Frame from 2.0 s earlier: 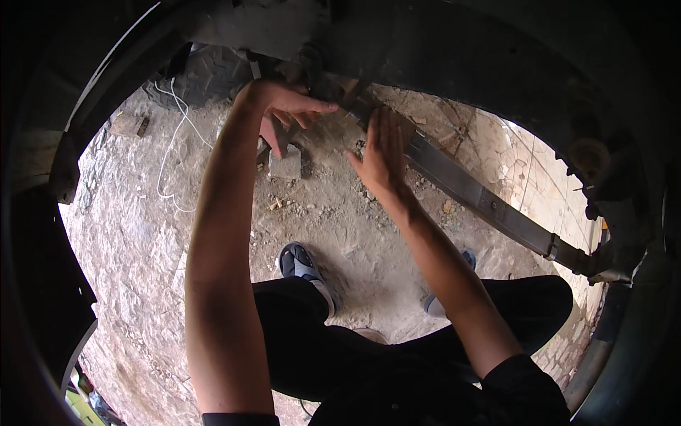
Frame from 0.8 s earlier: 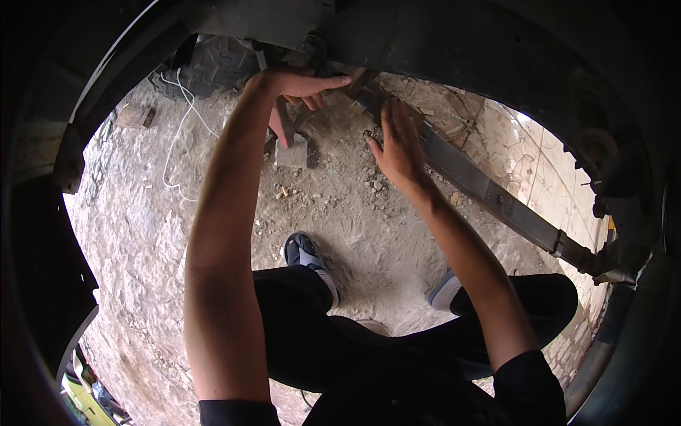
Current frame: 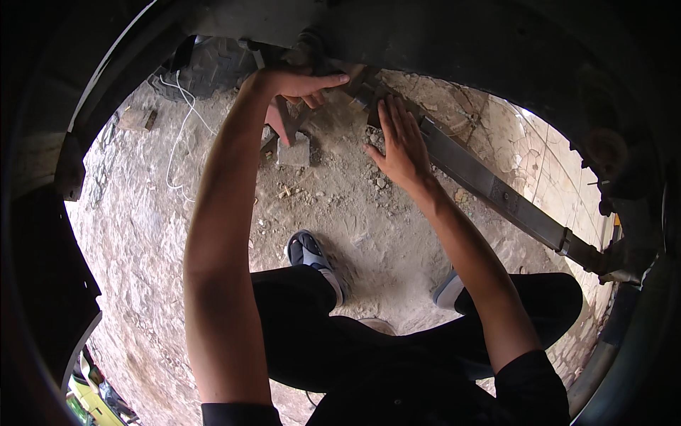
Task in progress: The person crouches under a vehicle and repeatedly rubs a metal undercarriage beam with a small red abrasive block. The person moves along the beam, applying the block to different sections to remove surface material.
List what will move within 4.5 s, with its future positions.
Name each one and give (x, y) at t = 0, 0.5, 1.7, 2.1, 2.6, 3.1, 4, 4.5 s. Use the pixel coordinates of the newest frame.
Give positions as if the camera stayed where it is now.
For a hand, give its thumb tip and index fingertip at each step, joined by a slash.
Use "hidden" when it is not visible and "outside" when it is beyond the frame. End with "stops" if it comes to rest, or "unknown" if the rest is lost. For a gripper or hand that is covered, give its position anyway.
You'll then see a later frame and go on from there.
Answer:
dark red abrasive block: (394, 113) (393, 112) (410, 113) (401, 109) (402, 111) (410, 109) (396, 112) (401, 108)
right hand: (368, 145)/(384, 101) (369, 143)/(387, 98) (379, 136)/(398, 99) (374, 133)/(386, 101) (379, 130)/(389, 98) (395, 117)/(401, 92) (366, 131)/(392, 96) (373, 129)/(390, 97)

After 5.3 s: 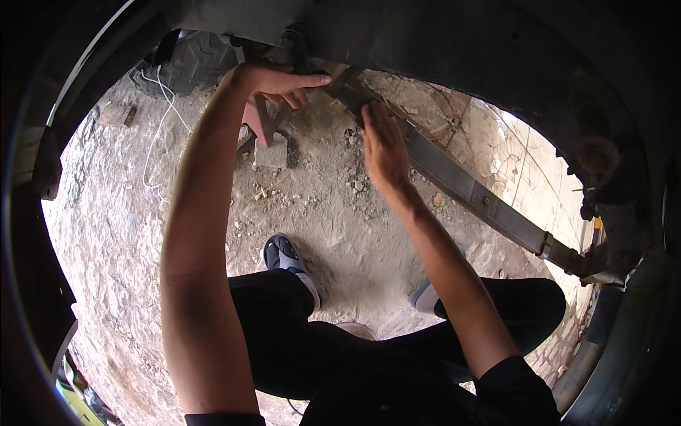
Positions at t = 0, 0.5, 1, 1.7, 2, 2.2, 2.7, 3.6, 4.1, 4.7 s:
dark red abrasive block: (379, 119) (380, 111) (374, 112) (377, 109) (419, 95) (378, 109) (379, 128) (397, 129) (392, 124) (390, 109)
right hand: (363, 129)/(367, 105) (367, 123)/(364, 100) (359, 128)/(366, 96) (361, 125)/(375, 93) (394, 99)/(404, 77) (355, 125)/(366, 94) (374, 141)/(375, 119) (372, 145)/(389, 115) (362, 141)/(383, 110) (362, 131)/(372, 97)

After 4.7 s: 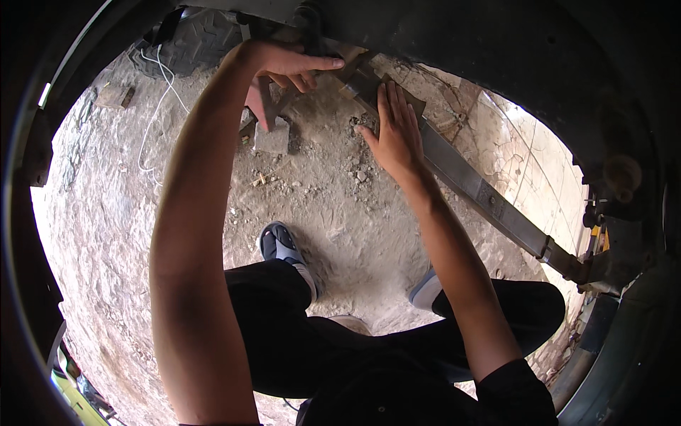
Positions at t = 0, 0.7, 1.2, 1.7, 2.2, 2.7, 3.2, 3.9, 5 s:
dark red abrasive block: (400, 99) (388, 111) (406, 99) (388, 104) (399, 100) (386, 100) (458, 172) (443, 154) (430, 149)
left hand: (348, 71)/(310, 81) (347, 70)/(306, 82) (342, 69)/(301, 83) (344, 73)/(303, 83) (343, 67)/(304, 83) (345, 70)/(305, 82) (341, 69)/(308, 82) (328, 68)/(306, 65) (329, 67)/(307, 60)
right hand: (369, 120)/(382, 85) (369, 125)/(373, 96) (388, 108)/(393, 82) (365, 117)/(376, 87) (378, 108)/(387, 85) (368, 116)/(374, 85) (476, 173)/(471, 165) (416, 160)/(437, 138) (409, 163)/(423, 138)

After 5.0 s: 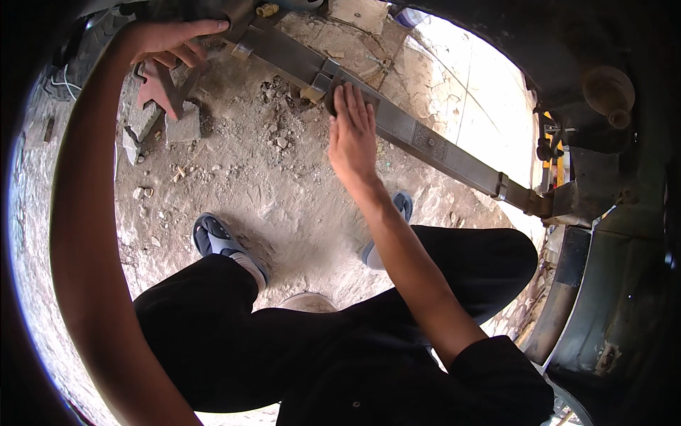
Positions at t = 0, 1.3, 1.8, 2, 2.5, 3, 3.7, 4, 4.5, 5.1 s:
dark red abrasive block: (352, 100) (357, 89) (351, 96) (348, 103) (357, 95) (354, 95) (361, 97) (372, 98) (383, 100) (372, 105)
left hand: (223, 33)/(205, 34) (226, 31)/(209, 31) (231, 23)/(205, 36) (236, 24)/(206, 42) (233, 24)/(200, 54) (239, 22)/(205, 49) (239, 24)/(207, 50) (239, 22)/(209, 49) (230, 36)/(216, 35) (227, 37)/(211, 35)
right hand: (330, 119)/(342, 90) (319, 113)/(348, 72) (314, 123)/(342, 79) (312, 125)/(342, 83) (312, 117)/(346, 79) (312, 115)/(347, 80) (318, 117)/(356, 79) (327, 117)/(361, 77) (335, 117)/(370, 80) (329, 127)/(361, 87)

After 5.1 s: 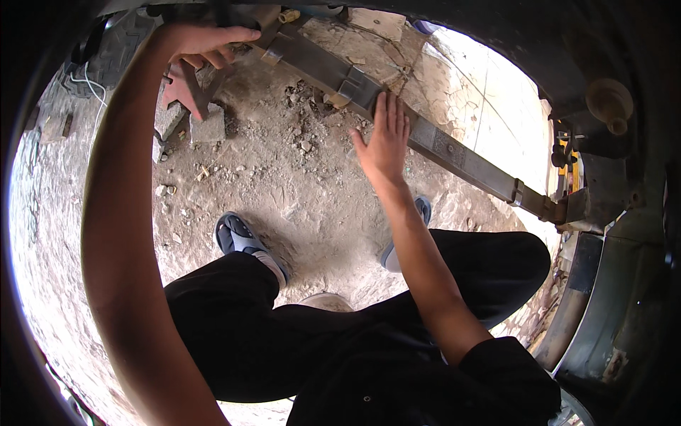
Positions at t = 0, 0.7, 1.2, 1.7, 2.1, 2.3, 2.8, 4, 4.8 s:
dark red abrasive block: (392, 110) (369, 108) (383, 120) (415, 132) (417, 129) (417, 129) (421, 131) (418, 124) (424, 129)
left hand: (252, 41)/(234, 40) (223, 38)/(211, 52) (216, 36)/(206, 50) (217, 36)/(205, 53) (219, 37)/(207, 52) (218, 38)/(206, 54) (211, 39)/(198, 53) (215, 37)/(200, 54) (215, 38)/(204, 52)
right hand: (350, 130)/(381, 92) (331, 130)/(363, 91) (344, 136)/(376, 100) (379, 143)/(413, 116) (378, 139)/(415, 111) (370, 142)/(414, 110) (379, 144)/(420, 113) (383, 138)/(416, 107) (386, 144)/(421, 110)

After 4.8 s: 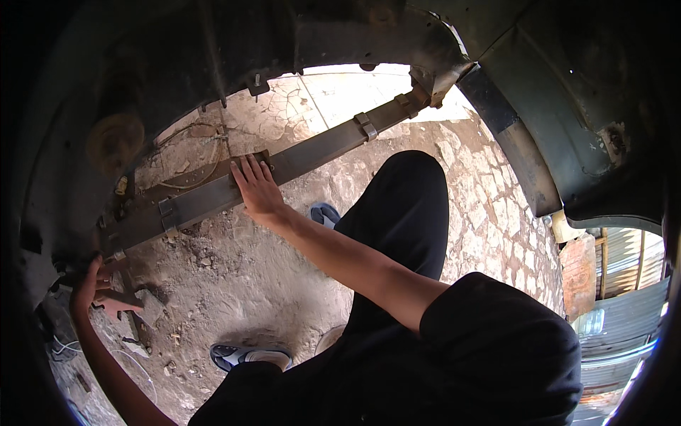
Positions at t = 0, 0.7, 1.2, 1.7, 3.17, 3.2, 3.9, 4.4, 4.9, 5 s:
dark red abrasive block: (252, 169) (254, 174) (254, 168) (221, 188) (203, 194) (212, 184) (205, 196) (193, 177) (207, 169) (196, 179)
left hand: (94, 260)/(100, 269) (93, 259)/(100, 272) (92, 258)/(99, 270) (96, 257)/(96, 266) (104, 253)/(102, 259) (104, 254)/(102, 259) (106, 254)/(105, 254) (108, 254)/(109, 261) stops
right hand: (243, 207)/(233, 164) (243, 207)/(236, 167) (242, 210)/(234, 166) (221, 230)/(206, 182) (204, 238)/(184, 197) (205, 233)/(188, 190) (207, 236)/(191, 194) (179, 190)/(182, 171) (186, 181)/(192, 166) (185, 198)/(185, 172)

